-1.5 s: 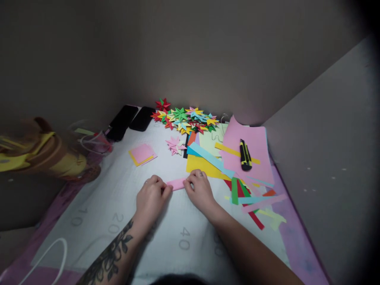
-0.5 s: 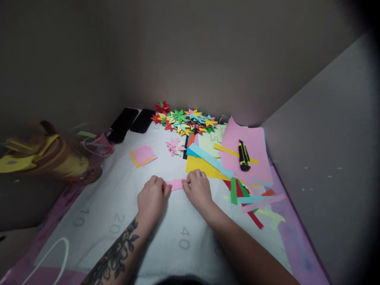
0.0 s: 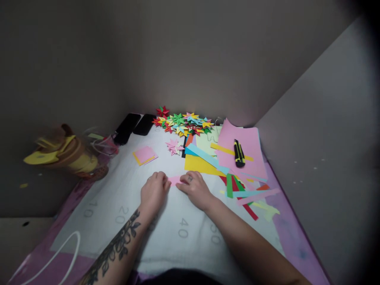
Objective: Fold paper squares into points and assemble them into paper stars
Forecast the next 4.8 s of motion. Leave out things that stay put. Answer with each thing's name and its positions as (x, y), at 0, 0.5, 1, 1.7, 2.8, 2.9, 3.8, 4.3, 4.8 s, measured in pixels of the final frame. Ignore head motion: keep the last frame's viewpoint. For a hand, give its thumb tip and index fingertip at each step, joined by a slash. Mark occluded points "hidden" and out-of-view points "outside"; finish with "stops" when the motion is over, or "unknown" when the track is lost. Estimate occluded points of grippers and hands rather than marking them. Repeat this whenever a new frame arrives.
small folded pink paper: (175, 180) (177, 180) (178, 181) (178, 174) (171, 169) stops
left hand: (168, 182)/(166, 180) (160, 197)/(168, 188) (171, 186)/(174, 172) (175, 174)/(177, 165) (165, 179)/(172, 180) (165, 180)/(173, 181) (167, 179)/(174, 177) (169, 179)/(173, 179) (170, 180)/(174, 181)
right hand: (179, 186)/(175, 186) (189, 183)/(183, 186) (189, 182)/(184, 173) (186, 181)/(181, 182) (178, 172)/(176, 175) (177, 173)/(176, 175) (175, 169)/(175, 172) (175, 168)/(176, 171) (178, 168)/(179, 166)

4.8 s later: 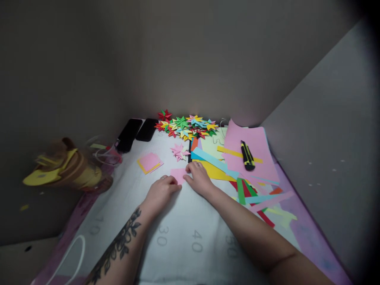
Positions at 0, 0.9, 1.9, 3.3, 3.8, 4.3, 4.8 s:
left hand: (178, 189)/(182, 189) (178, 187)/(181, 189) (181, 187)/(180, 188) (177, 183)/(176, 187) (178, 180)/(176, 183) stops
right hand: (186, 175)/(186, 172) (189, 183)/(181, 186) (185, 185)/(184, 185) (188, 188)/(182, 190) stops

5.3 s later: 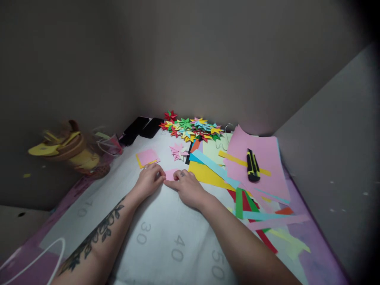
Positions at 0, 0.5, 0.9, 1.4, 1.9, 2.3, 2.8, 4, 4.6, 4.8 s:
left hand: (164, 177)/(164, 177) (163, 176)/(165, 176) (166, 175)/(168, 172) (169, 171)/(167, 171) (163, 169)/(159, 168) (168, 177)/(161, 173) (169, 180)/(164, 176) (160, 195)/(168, 193) (153, 197)/(167, 192) (153, 197)/(168, 189)
right hand: (176, 186)/(164, 184) (182, 181)/(175, 186) (182, 182)/(172, 182) (178, 176)/(176, 168) (178, 181)/(171, 172) (174, 177)/(171, 178) (173, 177)/(170, 178) (173, 186)/(172, 188) (175, 178)/(175, 182) (174, 178)/(175, 182)

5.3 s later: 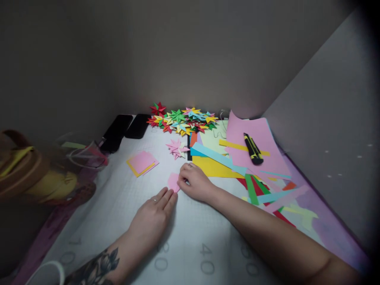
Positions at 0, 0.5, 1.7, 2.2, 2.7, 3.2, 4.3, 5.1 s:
left hand: (161, 210)/(176, 196) (161, 210)/(176, 197) (161, 214)/(176, 197) (167, 216)/(180, 204) (162, 202)/(171, 196) (162, 202)/(170, 198) (168, 195)/(173, 197) (170, 188)/(171, 193)
right hand: (180, 180)/(182, 185) (179, 180)/(181, 184) (195, 172)/(189, 169) (187, 194)/(174, 188) (188, 193)/(174, 188) (187, 192)/(174, 190) (194, 197)/(176, 200) (187, 202)/(178, 206)

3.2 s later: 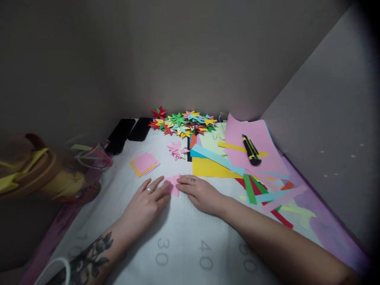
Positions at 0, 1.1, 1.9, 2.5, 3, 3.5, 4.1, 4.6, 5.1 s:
left hand: (163, 200)/(171, 197) (168, 194)/(174, 195) (170, 187)/(171, 192) (170, 187)/(171, 190) (170, 187)/(170, 190) (169, 185)/(169, 187) (162, 180)/(162, 180) stops
right hand: (187, 191)/(175, 189) (193, 196)/(176, 199) (186, 201)/(178, 205) (187, 198)/(174, 201) (186, 200)/(176, 204) (186, 202)/(178, 205) (185, 205)/(177, 206) (185, 208)/(175, 205) unknown

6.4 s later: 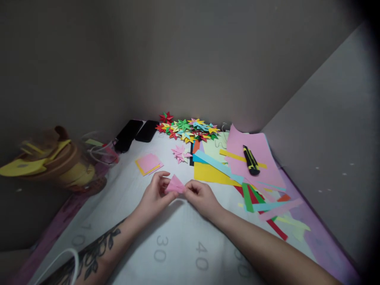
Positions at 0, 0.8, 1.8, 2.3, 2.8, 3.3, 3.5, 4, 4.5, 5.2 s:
small folded pink paper: (176, 186) (172, 193) (176, 195) (173, 191) (175, 190) (175, 193) (173, 192) (170, 189) (175, 190) (182, 193)
left hand: (176, 192)/(171, 178) (166, 193)/(171, 194) (170, 195)/(172, 196) (176, 194)/(172, 194) (178, 194)/(176, 194) (178, 197)/(178, 197) (177, 194)/(176, 194) (174, 190)/(171, 188) (174, 193)/(171, 181) (176, 195)/(177, 194)
right hand: (183, 192)/(186, 197) (188, 189)/(186, 190) (184, 197)/(181, 199) (181, 197)/(179, 196) (183, 194)/(183, 192) (183, 195)/(184, 194) (182, 195)/(184, 193) (180, 196)/(183, 194) (175, 198)/(179, 191) (179, 195)/(180, 195)

